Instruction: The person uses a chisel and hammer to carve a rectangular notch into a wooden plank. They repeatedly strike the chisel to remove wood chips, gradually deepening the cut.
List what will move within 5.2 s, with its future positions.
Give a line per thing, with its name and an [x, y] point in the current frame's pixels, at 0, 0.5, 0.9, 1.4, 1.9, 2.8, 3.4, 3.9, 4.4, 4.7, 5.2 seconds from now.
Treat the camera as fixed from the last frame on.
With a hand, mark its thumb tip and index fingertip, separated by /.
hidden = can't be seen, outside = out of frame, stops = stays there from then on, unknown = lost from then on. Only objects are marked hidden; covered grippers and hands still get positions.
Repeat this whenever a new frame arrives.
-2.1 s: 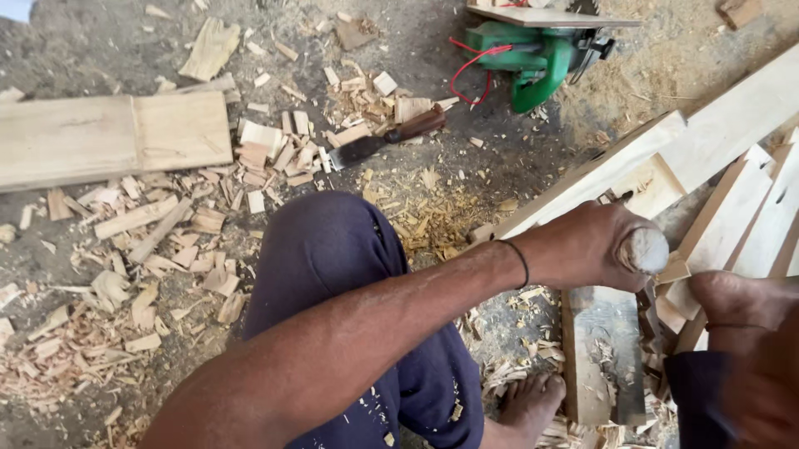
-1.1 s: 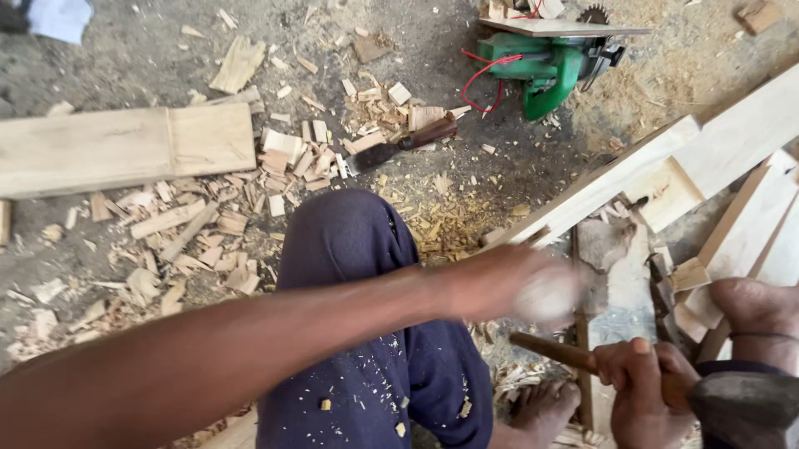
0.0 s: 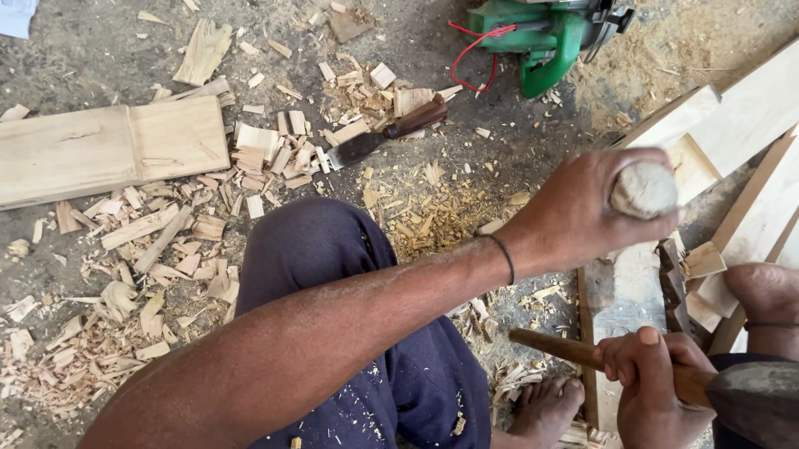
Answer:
chisel with worn round wooden handle: [643, 190] [643, 179] [623, 203] [614, 213] [541, 270] [645, 199] [670, 221] [664, 216] [642, 216] [683, 167] [577, 229]
hammer with wooden handle: [699, 387] [746, 376] [752, 315] [759, 239] [707, 394] [707, 405] [734, 429] [764, 333] [793, 242] [739, 373] [719, 393]
left hand: [679, 231]/[667, 180] [669, 211]/[654, 189] [641, 235]/[636, 208] [633, 243]/[626, 221] [569, 311]/[567, 267] [681, 242]/[664, 218] [680, 271]/[671, 245] [669, 259]/[663, 234] [655, 255]/[650, 216] [699, 210]/[667, 191] [608, 280]/[601, 233]
right hand: [649, 333]/[634, 370] [704, 303]/[699, 352] [712, 282]/[713, 333] [709, 300]/[712, 353] [651, 333]/[639, 370] [661, 349]/[642, 383] [753, 306]/[731, 338] [749, 294]/[733, 320] [743, 296]/[707, 312] [698, 333]/[695, 322] [683, 341]/[661, 375]

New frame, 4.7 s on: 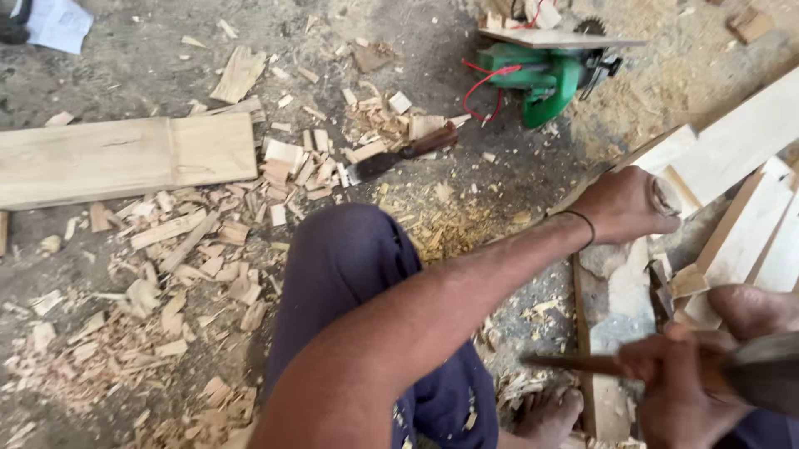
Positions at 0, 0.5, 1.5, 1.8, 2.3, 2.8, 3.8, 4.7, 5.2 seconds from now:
chisel with worn round wooden handle: [665, 196] [575, 245] [638, 203] [638, 208] [652, 197] [625, 216] [639, 221] [615, 242] [603, 244]
hammer with wooden handle: [718, 374] [702, 397] [689, 388] [689, 389] [685, 389] [781, 214] [738, 425] outside [711, 270]
left hand: [680, 233]/[653, 217] [603, 289]/[596, 250] [672, 242]/[658, 213] [668, 247]/[652, 226] [676, 231]/[667, 202] [648, 252]/[638, 224] [655, 256]/[649, 228] [638, 269]/[631, 247] [624, 274]/[626, 249]
right hand: [682, 339]/[679, 330] [670, 350]/[651, 382] [652, 341]/[637, 374] [652, 340]/[638, 370] [702, 304]/[701, 320] [694, 301]/[702, 319] [706, 307]/[710, 335] [698, 316]/[711, 351] [672, 322]/[683, 359]

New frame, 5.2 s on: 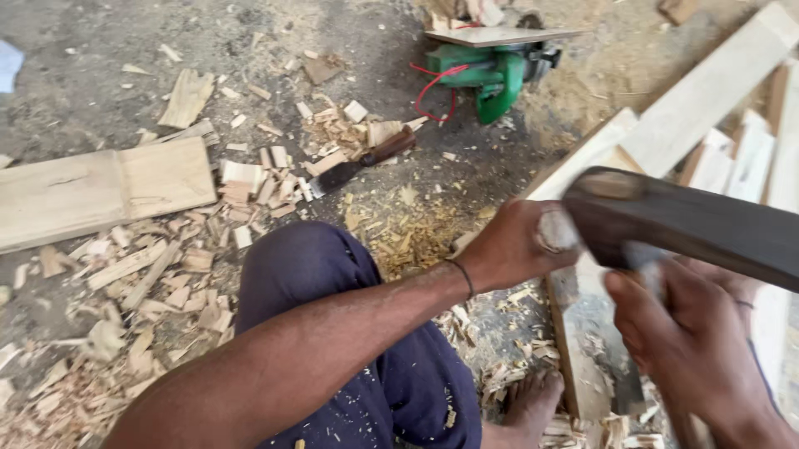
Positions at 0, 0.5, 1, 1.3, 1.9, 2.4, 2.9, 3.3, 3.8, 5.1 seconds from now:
chisel with worn round wooden handle: [557, 229] [507, 290] [578, 176] [571, 206] [589, 222] [623, 230] [610, 233] [591, 230] [582, 234] [590, 215]
hammer with wooden handle: [655, 243] [648, 366] [654, 367] [651, 370] [656, 377] [693, 397] [699, 344] [688, 300] [675, 250] [663, 373]
left hand: [578, 256]/[579, 232] [539, 325]/[528, 302] [616, 208]/[597, 204] [591, 237]/[584, 224] [610, 254]/[603, 236] [625, 267]/[628, 227] [614, 270]/[610, 238] [604, 265]/[598, 238] [594, 266]/[599, 227] [601, 247]/[596, 218]
right hand: [627, 297]/[641, 330] [598, 323]/[594, 351] [607, 326]/[603, 347] [613, 330]/[605, 354] [614, 336]/[605, 358] [660, 283]/[664, 311] [647, 271]/[653, 295] [659, 289]/[666, 311] [642, 298]/[646, 317] [627, 331]/[614, 361]

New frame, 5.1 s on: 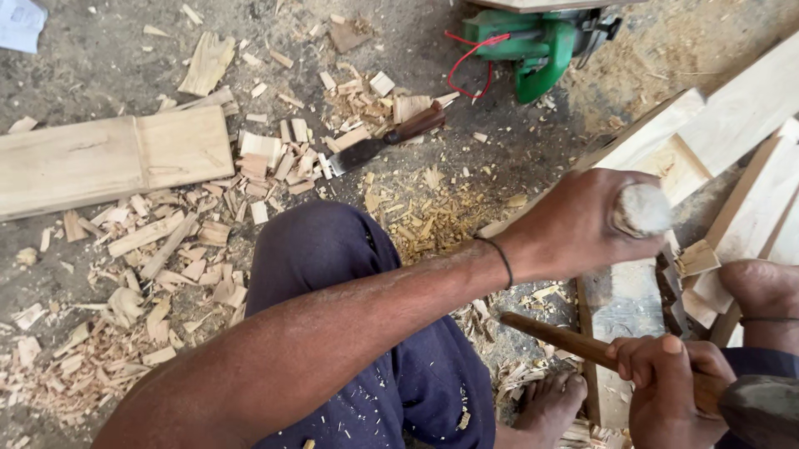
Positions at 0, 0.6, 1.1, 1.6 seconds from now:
chisel with worn round wooden handle: [640, 211] [622, 223] [637, 186] [496, 309]
hammer with wooden handle: [709, 393] [750, 334] [760, 353] [697, 401]
left hand: [651, 247]/[647, 214] [633, 256]/[633, 209] [656, 218]/[644, 198] [544, 333]/[524, 309]
right hand: [670, 342]/[651, 373] [676, 283]/[676, 314] [702, 315]/[696, 358] [645, 344]/[636, 378]

